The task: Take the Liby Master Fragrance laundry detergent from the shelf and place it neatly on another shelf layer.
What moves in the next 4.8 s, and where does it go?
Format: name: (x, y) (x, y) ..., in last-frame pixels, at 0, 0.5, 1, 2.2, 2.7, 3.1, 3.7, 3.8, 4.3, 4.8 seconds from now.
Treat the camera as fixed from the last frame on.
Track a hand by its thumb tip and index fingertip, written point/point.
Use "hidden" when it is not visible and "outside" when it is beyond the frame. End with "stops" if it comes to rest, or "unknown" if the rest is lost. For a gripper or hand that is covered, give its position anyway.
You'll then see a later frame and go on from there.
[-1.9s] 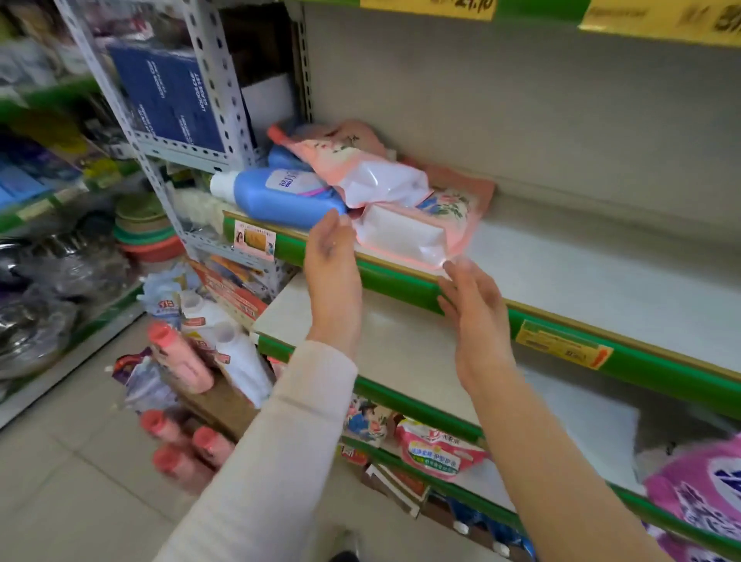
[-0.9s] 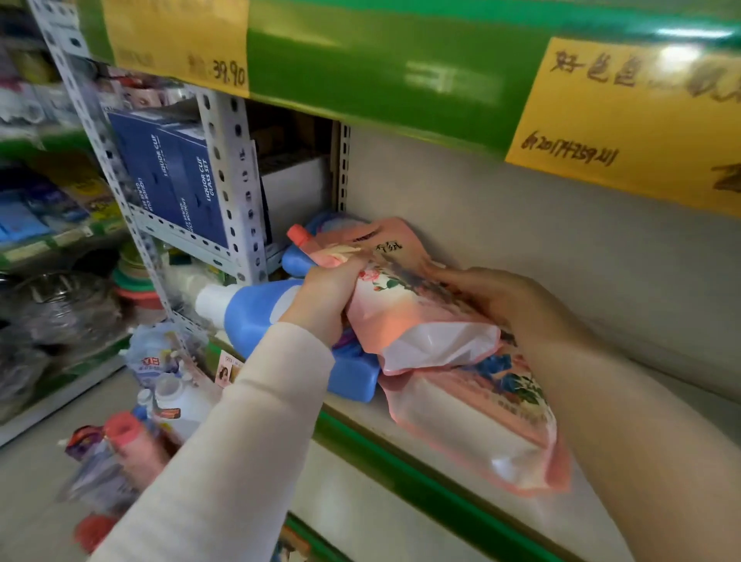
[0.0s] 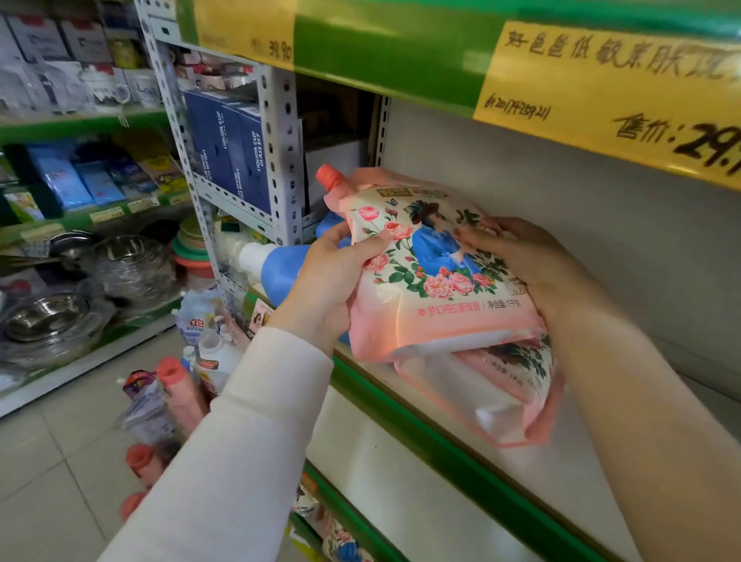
pink floral Liby detergent pouch: (431, 264) (288, 283) (57, 423) hidden hidden hidden hidden hidden hidden hidden
left hand: (391, 239)/(382, 226) (230, 267)/(224, 247) outside unknown
right hand: (451, 228)/(462, 225) (320, 250)/(367, 215) (118, 402)/(146, 364) unknown

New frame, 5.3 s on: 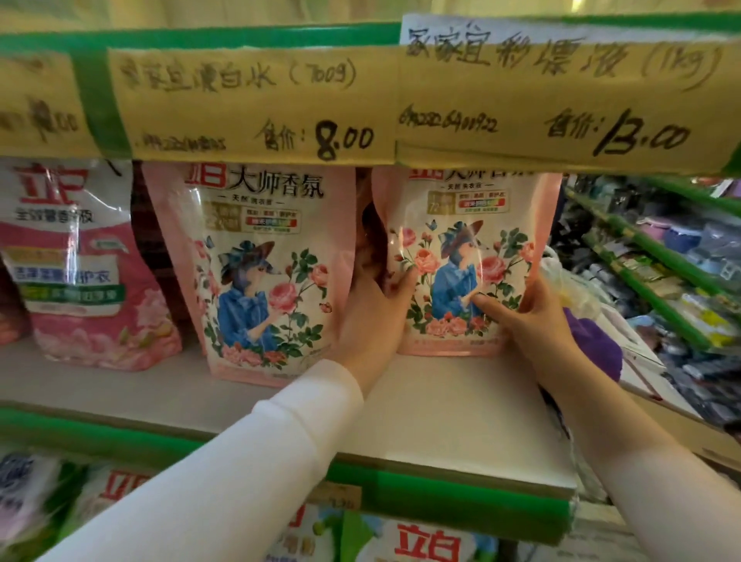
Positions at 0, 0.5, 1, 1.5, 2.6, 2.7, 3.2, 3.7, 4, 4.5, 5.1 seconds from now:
left hand: (418, 265)/(394, 252) (429, 278)/(390, 253) (433, 290)/(408, 258) (459, 320)/(384, 274) unknown
right hand: (471, 302)/(489, 270) (469, 299)/(489, 269) (463, 308)/(491, 270) (499, 313)/(617, 290) unknown

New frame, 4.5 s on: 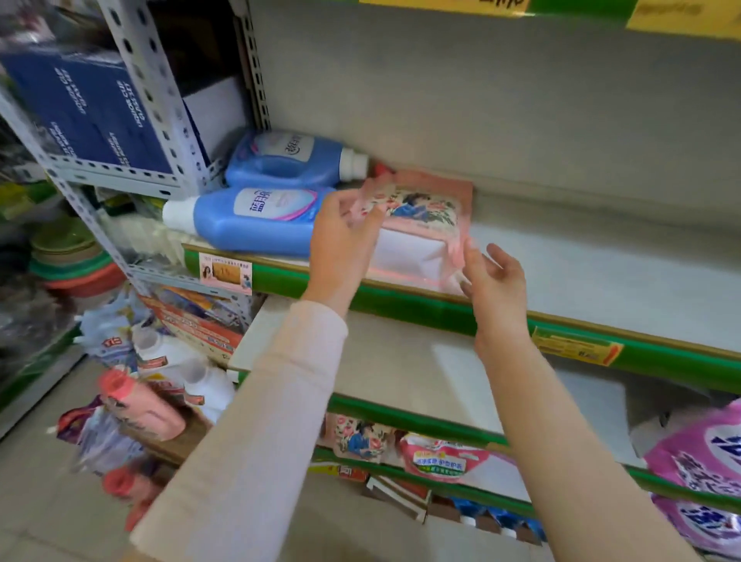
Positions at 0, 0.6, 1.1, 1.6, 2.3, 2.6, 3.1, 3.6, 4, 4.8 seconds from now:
pink floral Liby detergent pouch: (415, 220) (417, 218) (441, 236) (455, 223) (441, 219) (386, 264) (194, 504) outside outside hidden
left hand: (379, 204)/(364, 192) (402, 189)/(387, 186) (422, 206)/(403, 220) (434, 197)/(440, 207) (407, 195)/(410, 190) (345, 250)/(350, 252) (130, 548)/(145, 536) outside outside unknown
right hand: (467, 239)/(484, 244) (454, 228)/(460, 235) (465, 201)/(478, 227) (467, 198)/(460, 218) (462, 187)/(452, 197) (403, 231)/(394, 222) (207, 465)/(194, 451) outside outside unknown

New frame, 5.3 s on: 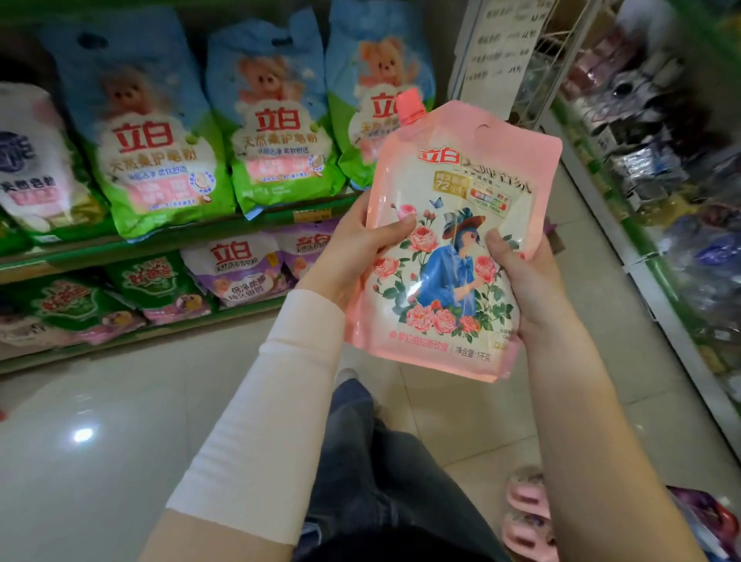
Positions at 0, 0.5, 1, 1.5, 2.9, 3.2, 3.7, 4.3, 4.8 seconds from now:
pink floral Liby detergent pouch: (452, 241) (441, 87) outside outside outside outside stops
left hand: (419, 228)/(403, 199) (405, 46)/(387, 27) outside outside outside outside outside outside outside
right hand: (479, 234)/(489, 217) (478, 44)/(482, 36) outside outside outside outside outside outside outside

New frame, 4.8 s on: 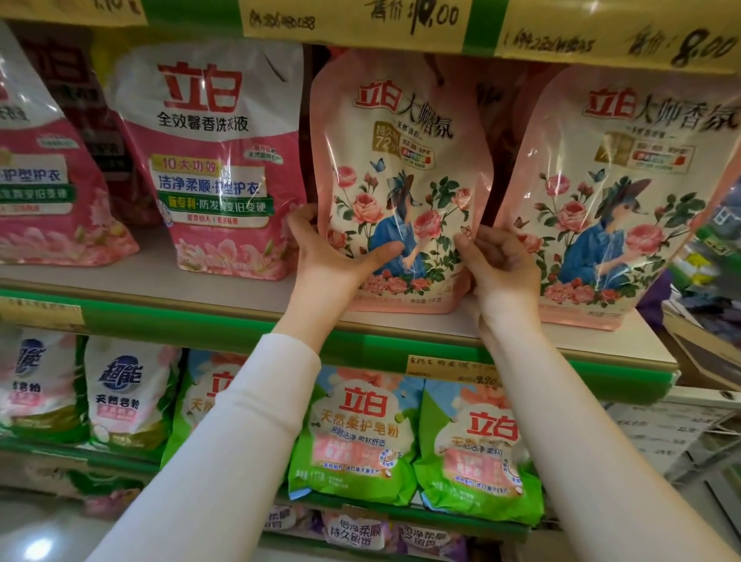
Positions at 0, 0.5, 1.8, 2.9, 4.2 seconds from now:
left hand: (393, 243)/(322, 208) (380, 212)/(339, 186) (342, 139)/(347, 147) (332, 168)/(327, 176) outside
right hand: (453, 236)/(466, 227) (448, 230)/(462, 225) (503, 157)/(487, 166) (474, 223)/(464, 218) outside

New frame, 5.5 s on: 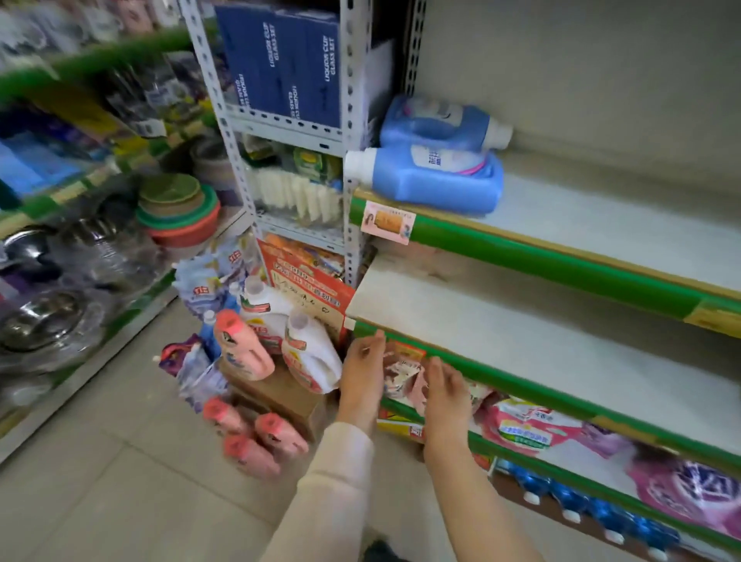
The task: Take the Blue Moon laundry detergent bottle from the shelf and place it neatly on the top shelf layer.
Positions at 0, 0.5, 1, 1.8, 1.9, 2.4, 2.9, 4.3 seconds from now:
blue Blue Moon detergent bottle: (431, 177) (431, 177) (431, 177) (432, 179) (433, 180) (435, 181) (440, 172) (462, 117)
left hand: (381, 333)/(389, 340) (377, 191)/(383, 198) (391, 194)/(395, 201) (410, 180)/(395, 189) (413, 179)/(393, 188) (432, 173)/(392, 195) (453, 155)/(410, 186) (441, 129)/(430, 139)
right hand: (433, 357)/(426, 359) (474, 193)/(482, 190) (506, 150)/(516, 158) (459, 135)/(455, 145) (457, 135)/(453, 146) (437, 139)/(445, 166) (449, 124)/(453, 148) (490, 70)/(495, 105)

